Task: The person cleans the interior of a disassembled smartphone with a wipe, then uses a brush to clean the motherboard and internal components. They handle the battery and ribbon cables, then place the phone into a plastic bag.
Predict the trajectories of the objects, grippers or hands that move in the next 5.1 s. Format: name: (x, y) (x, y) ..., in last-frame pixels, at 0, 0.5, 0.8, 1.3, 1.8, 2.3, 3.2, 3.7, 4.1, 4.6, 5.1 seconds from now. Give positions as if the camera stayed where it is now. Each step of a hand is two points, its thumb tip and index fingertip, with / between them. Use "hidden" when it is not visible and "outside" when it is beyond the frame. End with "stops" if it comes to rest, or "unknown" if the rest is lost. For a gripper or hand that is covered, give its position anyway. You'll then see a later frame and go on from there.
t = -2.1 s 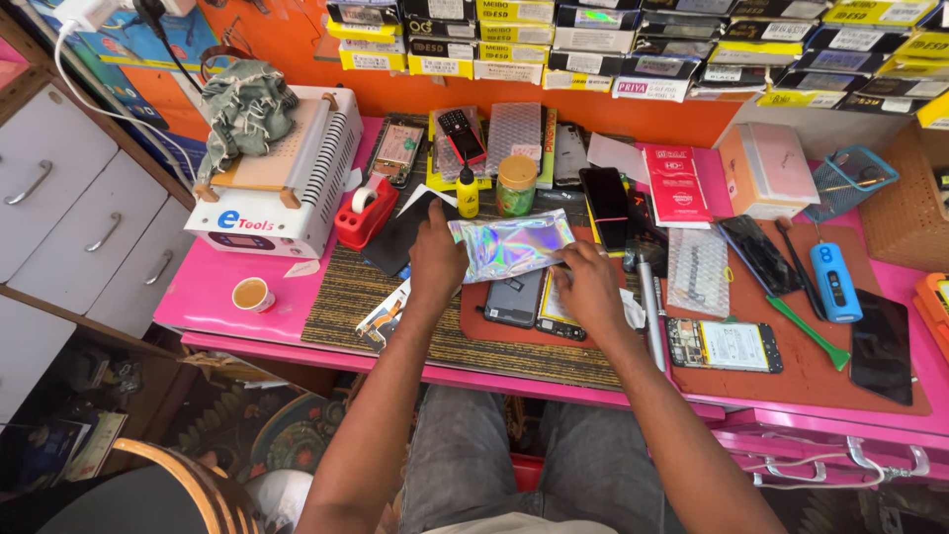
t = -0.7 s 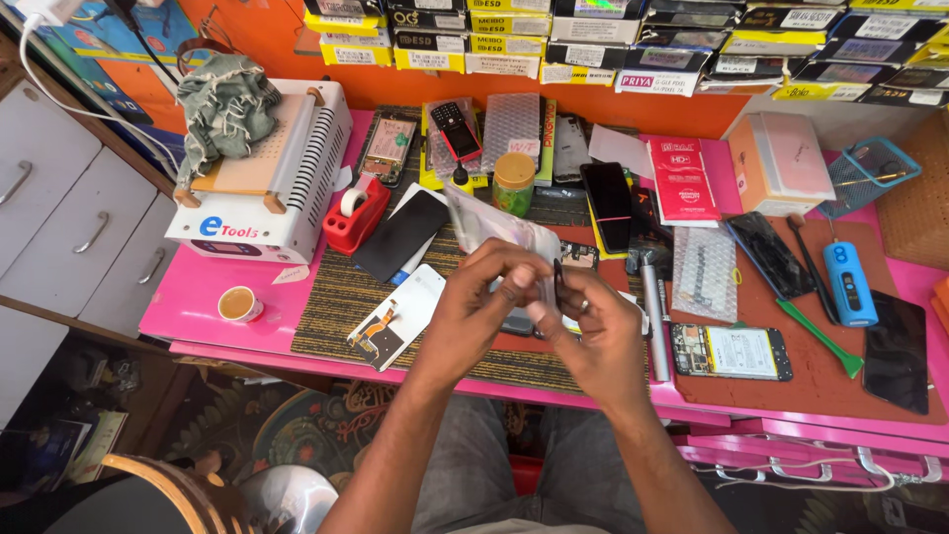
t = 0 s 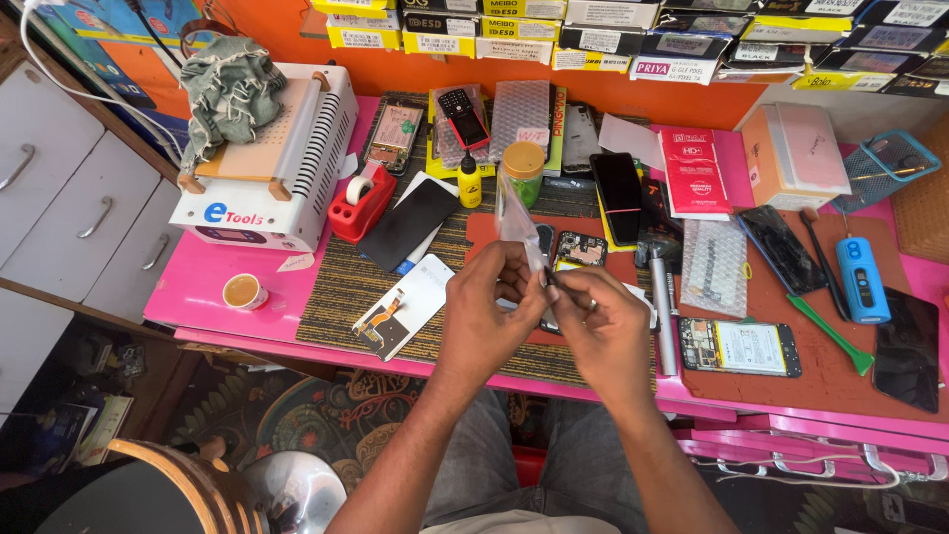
holographic plastic zip bag: (519, 230) (551, 216) (528, 212) (535, 249) (501, 253) (443, 255) (480, 257) (480, 258) (465, 256) (442, 261) (364, 246)
gray phone back cover: (543, 248) (543, 248) (543, 248) (543, 248) (543, 248) (543, 248) (543, 248) (503, 276) (490, 276) (471, 279) (454, 270)
left hand: (543, 278)/(532, 259) (540, 279)/(540, 242) (547, 287)/(534, 213) (543, 294)/(527, 221) (541, 327)/(587, 220) (500, 303)/(510, 208) (519, 280)/(525, 225) (523, 277)/(524, 218) (509, 269)/(513, 205) (495, 263)/(484, 197) (422, 290)/(436, 208)
right hand: (552, 296)/(551, 278) (554, 285)/(556, 278) (555, 290)/(560, 280) (575, 275)/(586, 260) (584, 275)/(602, 264) (581, 265)/(579, 249) (530, 335)/(541, 300) (532, 330)/(540, 302) (531, 330)/(539, 295) (475, 321)/(542, 268) (482, 315)/(534, 260)

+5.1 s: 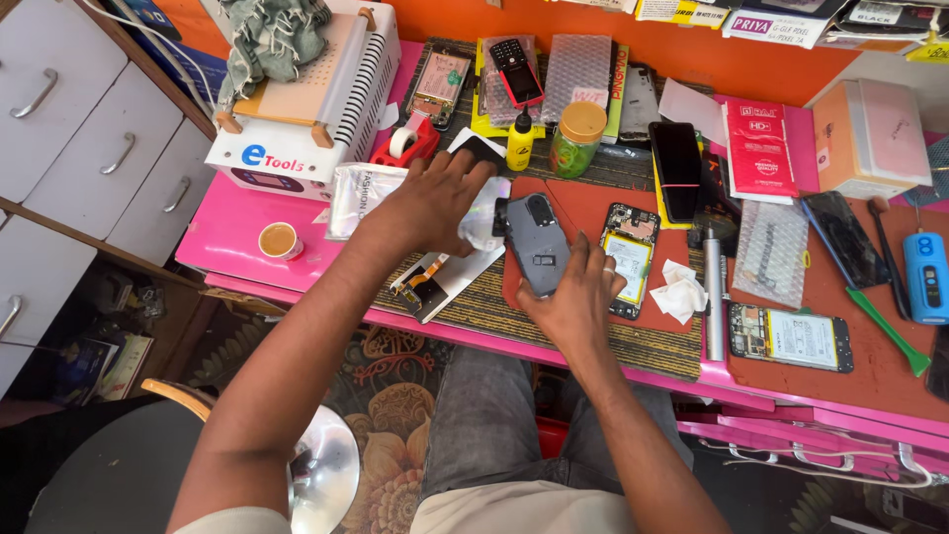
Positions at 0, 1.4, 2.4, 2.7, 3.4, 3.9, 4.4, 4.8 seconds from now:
holographic plastic zip bag: (408, 205) (498, 236) (546, 248) (555, 248) (589, 229) (589, 218) (598, 232) (610, 237)
gray phone back cover: (538, 242) (597, 277) (545, 245) (551, 247) (590, 243) (587, 232) (597, 246) (606, 251)
left hand: (465, 255)/(487, 168) (530, 304)/(589, 229) (575, 315)/(622, 230) (581, 307)/(623, 220) (591, 296)/(619, 166) (603, 275)/(615, 157) (607, 292)/(630, 173) (612, 298)/(641, 179)
right hand: (523, 287)/(585, 233) (594, 327)/(627, 237) (618, 284)/(617, 268) (638, 273)/(630, 257) (639, 342)/(651, 341) (658, 351)/(662, 338) (628, 367)/(633, 361) (650, 240)/(649, 234)

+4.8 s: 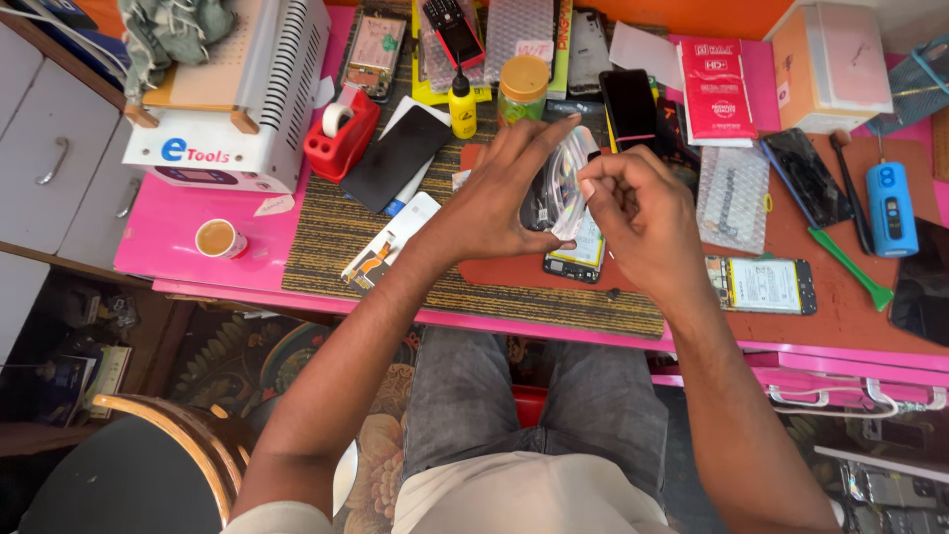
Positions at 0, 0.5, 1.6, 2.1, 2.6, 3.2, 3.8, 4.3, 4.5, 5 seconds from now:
holographic plastic zip bag: (549, 185) (548, 162) (557, 233) (553, 246) (577, 217) (578, 201) (644, 153) (734, 68) stops
gray phone back cover: (537, 200) (541, 177) (547, 254) (547, 264) (577, 235) (577, 217) (638, 169) (733, 79) stops
left hand: (559, 251)/(572, 118) (578, 231)/(529, 81) (564, 179)/(559, 169) (550, 170)/(555, 171) (556, 228)/(544, 218) (573, 210)/(551, 189) (545, 199)/(543, 184) (553, 210)/(556, 196) (556, 210)/(556, 199) (562, 216)/(563, 205)
right hand: (587, 184)/(587, 177) (569, 195)/(582, 178) (592, 193)/(605, 187) (592, 178)/(600, 182) (630, 165)/(647, 149) (591, 212)/(594, 187) (653, 173)/(666, 137) (742, 65)/(744, 49) (743, 73)/(755, 60) (714, 155)/(804, 97)

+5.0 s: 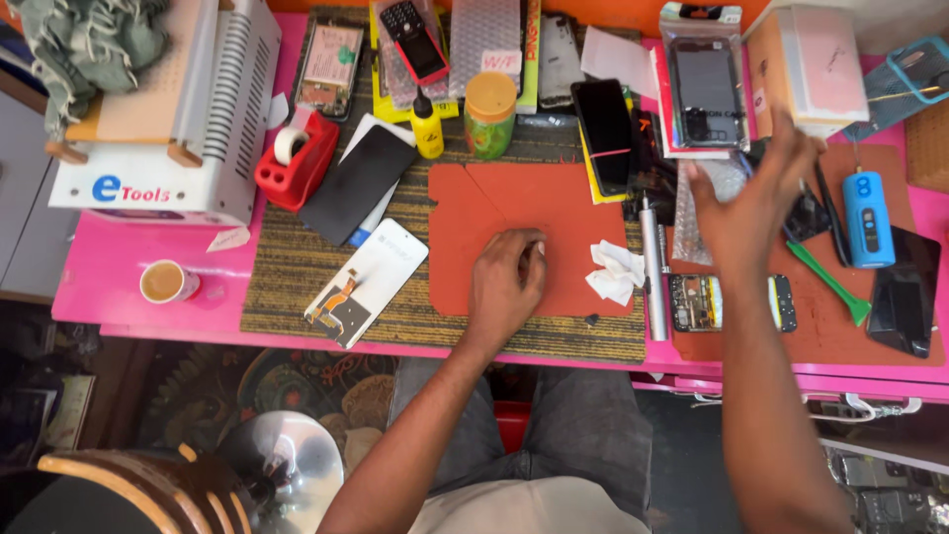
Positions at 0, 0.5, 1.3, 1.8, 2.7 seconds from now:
blue smartphone with black screen: (793, 200) (777, 184) (589, 247) (522, 236) (531, 228)
left hand: (538, 250)/(538, 238) (539, 254)/(539, 243) (522, 248)/(529, 232) (492, 259)/(494, 246) (202, 296)/(83, 306)
right hand: (691, 176)/(781, 120) (761, 221)/(806, 199) (591, 275)/(580, 236) (517, 275)/(552, 215) (523, 266)/(564, 207)

